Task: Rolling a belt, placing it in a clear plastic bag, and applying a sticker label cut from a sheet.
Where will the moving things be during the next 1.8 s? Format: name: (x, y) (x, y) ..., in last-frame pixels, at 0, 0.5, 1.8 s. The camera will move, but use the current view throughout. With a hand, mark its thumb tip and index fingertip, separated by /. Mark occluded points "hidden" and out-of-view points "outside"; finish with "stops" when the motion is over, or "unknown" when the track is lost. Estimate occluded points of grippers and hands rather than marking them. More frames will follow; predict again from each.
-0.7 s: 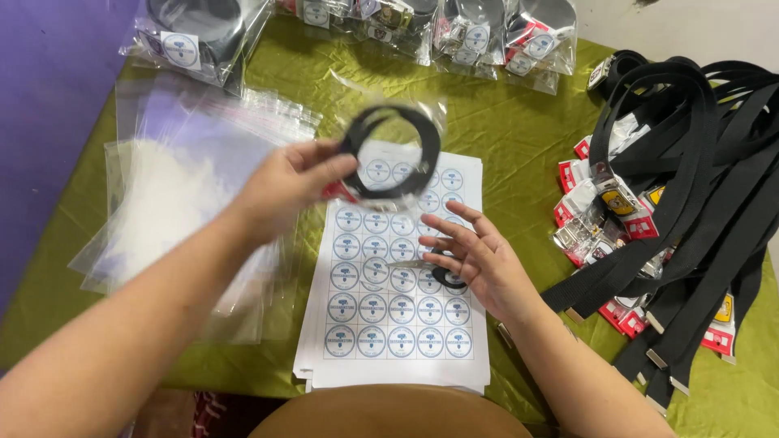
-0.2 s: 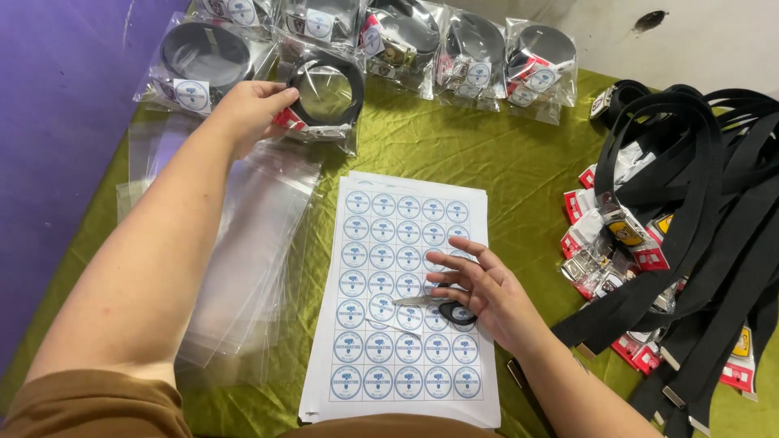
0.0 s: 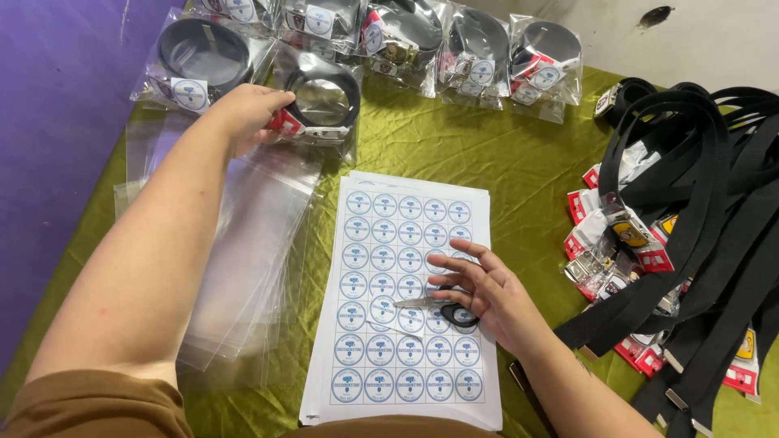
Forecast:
left hand: (293, 95)/(296, 112) (283, 88)/(263, 51) (357, 107)/(336, 62)

